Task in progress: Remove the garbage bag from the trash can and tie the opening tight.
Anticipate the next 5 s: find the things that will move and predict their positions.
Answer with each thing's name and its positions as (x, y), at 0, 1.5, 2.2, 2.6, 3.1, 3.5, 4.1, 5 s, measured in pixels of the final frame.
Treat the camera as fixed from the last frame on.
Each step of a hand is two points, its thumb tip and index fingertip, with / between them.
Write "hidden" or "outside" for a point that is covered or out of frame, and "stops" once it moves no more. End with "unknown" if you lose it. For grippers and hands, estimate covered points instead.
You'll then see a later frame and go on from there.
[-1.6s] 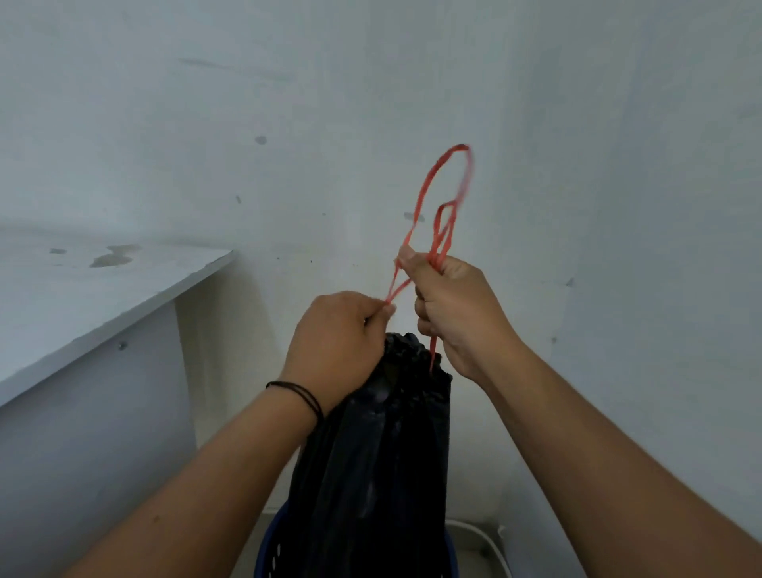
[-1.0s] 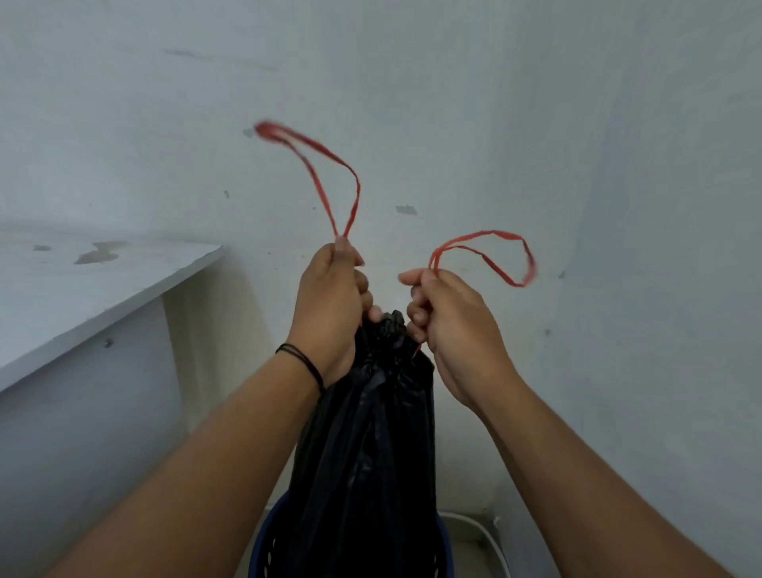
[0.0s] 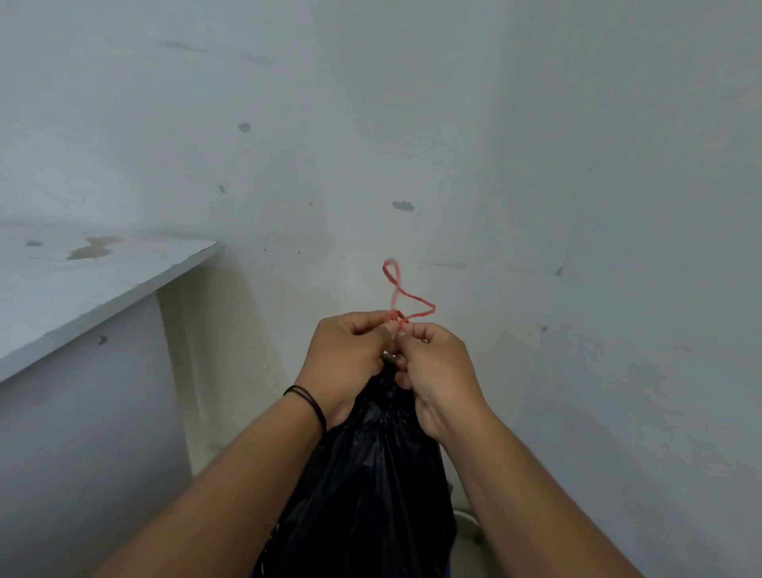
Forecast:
black garbage bag with red drawstring: (367, 489) (368, 492) (367, 485) (358, 487) (354, 488) (365, 489) (361, 485) (371, 471)
left hand: (396, 323)/(404, 318) (394, 312)/(402, 329) (381, 317)/(379, 341) (381, 310)/(388, 332) (342, 301)/(349, 316) (342, 293)/(358, 314) (336, 308)/(352, 319) (384, 313)/(397, 309)
right hand: (397, 336)/(389, 334) (400, 320)/(395, 332) (393, 336)/(385, 329) (371, 333)/(377, 349) (480, 368)/(521, 417) (428, 383)/(440, 368) (436, 390)/(421, 401) (385, 337)/(383, 334)

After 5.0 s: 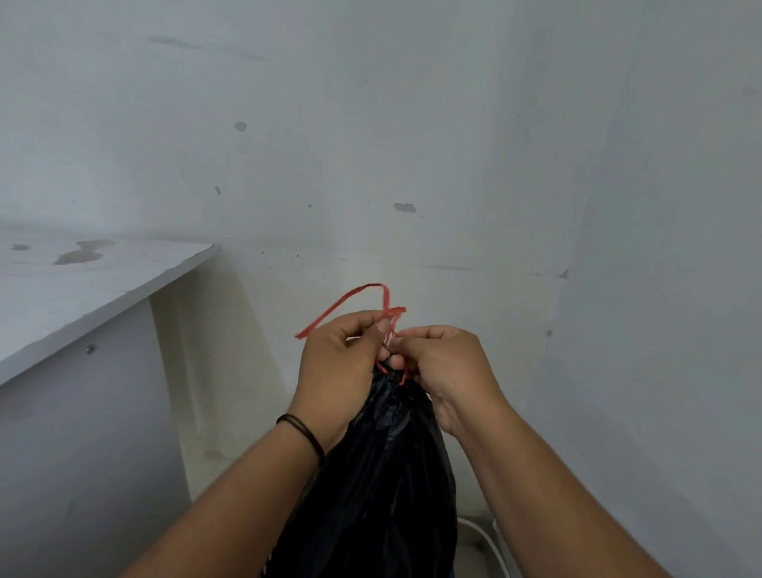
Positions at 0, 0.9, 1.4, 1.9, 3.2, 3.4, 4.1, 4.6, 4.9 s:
black garbage bag with red drawstring: (375, 489) (367, 495) (360, 496) (362, 498) (372, 510) (372, 509) (367, 506) stops
left hand: (387, 320)/(401, 316) (392, 317)/(403, 322) (377, 333)/(367, 350) (377, 337)/(387, 337) (392, 317)/(400, 348) (403, 319)/(403, 351) (394, 339)/(402, 330) (390, 342)/(402, 337) (398, 343)/(402, 334)
right hand: (388, 345)/(386, 342) (392, 321)/(389, 337) (383, 343)/(385, 338) (367, 354)/(373, 362) (462, 331)/(461, 345) (401, 374)/(412, 343) (398, 369)/(392, 380) (396, 354)/(382, 354) (398, 342)/(403, 353)

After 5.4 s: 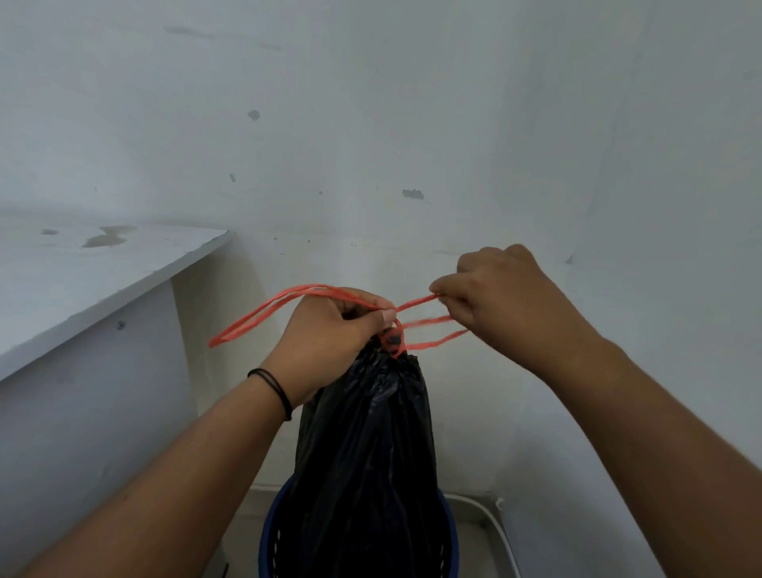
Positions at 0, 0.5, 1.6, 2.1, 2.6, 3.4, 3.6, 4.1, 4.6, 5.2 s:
black garbage bag with red drawstring: (364, 467) (371, 470) (374, 477) (376, 477) (379, 472) (386, 465) (380, 468) (370, 480) (367, 495) (350, 520)
left hand: (389, 311)/(394, 310) (395, 314)/(402, 314) (401, 311)/(406, 325) (399, 321)/(403, 345) (380, 309)/(379, 324) (398, 398)/(419, 387) (424, 386)/(369, 286) (420, 404)/(422, 383) (419, 420)/(415, 365) (378, 439)/(399, 437)
right hand: (442, 290)/(436, 293) (398, 319)/(382, 284) (401, 335)/(388, 339) (393, 340)/(398, 343) (433, 368)/(444, 395) (423, 363)/(411, 323) (409, 366)/(403, 337) (414, 362)/(405, 354) (417, 419)/(406, 364) (361, 468)/(400, 413)

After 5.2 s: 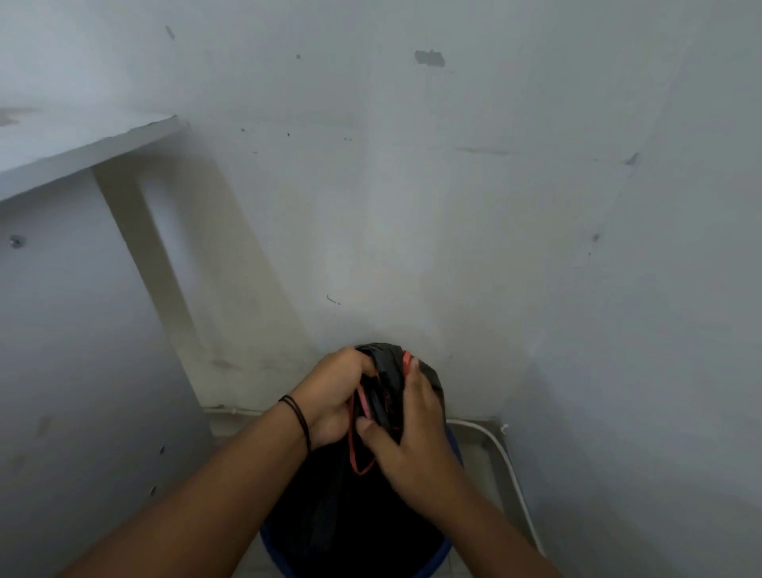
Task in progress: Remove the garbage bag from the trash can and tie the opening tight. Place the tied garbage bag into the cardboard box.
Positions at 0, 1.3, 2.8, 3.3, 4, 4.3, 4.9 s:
black garbage bag with red drawstring: (349, 471) (356, 465) (362, 407) outside hidden hidden hidden
left hand: (381, 380)/(407, 379) (393, 381)/(381, 382) (388, 23)/(363, 50) outside unknown
right hand: (361, 415)/(408, 351) (469, 449)/(458, 455) (543, 430)/(538, 412) (630, 378)/(606, 358) unknown

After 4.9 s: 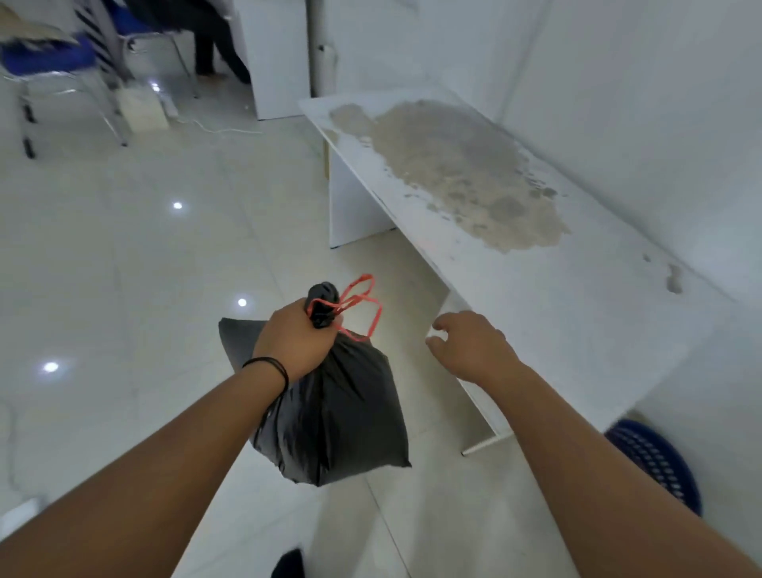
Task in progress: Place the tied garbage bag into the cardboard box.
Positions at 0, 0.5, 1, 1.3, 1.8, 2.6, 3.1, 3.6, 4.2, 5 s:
black garbage bag with red drawstring: (327, 403) (202, 296) (201, 192) (185, 129) (206, 83) (267, 25) (305, 28) (334, 46) (340, 110) (352, 146)
left hand: (340, 309)/(328, 323) (203, 192)/(188, 199) (175, 106)/(165, 110) (183, 61)/(175, 67) (213, 28)/(207, 30) outside outside/(323, 2) (359, 17)/(357, 25) (365, 89)/(362, 93) (342, 131)/(358, 128)
right hand: (431, 333)/(433, 320) (312, 214)/(319, 205) (261, 132)/(268, 134) (250, 92)/(259, 96) (268, 50)/(275, 55) (313, 26)/(316, 34) (340, 39)/(346, 45) (361, 71)/(368, 77) (369, 130)/(375, 134) (365, 141)/(367, 143)

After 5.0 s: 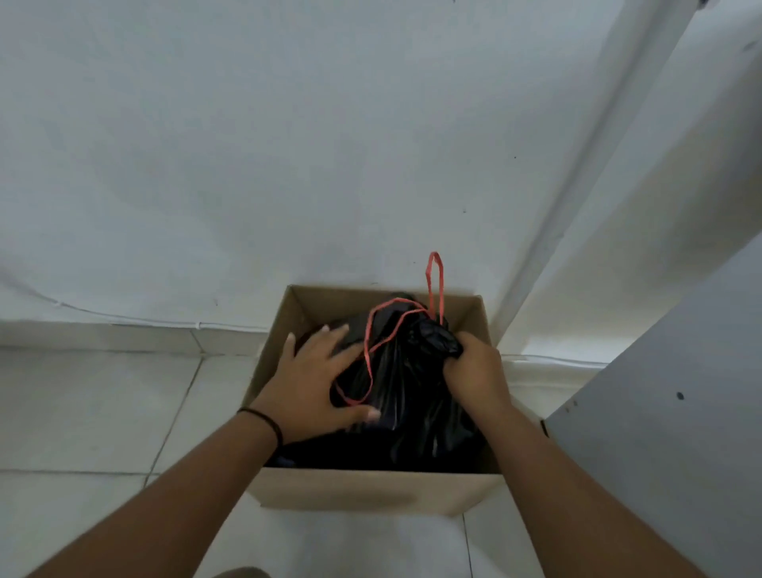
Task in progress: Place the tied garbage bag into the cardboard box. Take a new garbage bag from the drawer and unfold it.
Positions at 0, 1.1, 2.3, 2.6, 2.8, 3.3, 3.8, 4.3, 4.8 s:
left hand: (379, 411)/(367, 337) (323, 375)/(316, 389) unknown
right hand: (453, 355)/(447, 351) (447, 379)/(451, 369) unknown

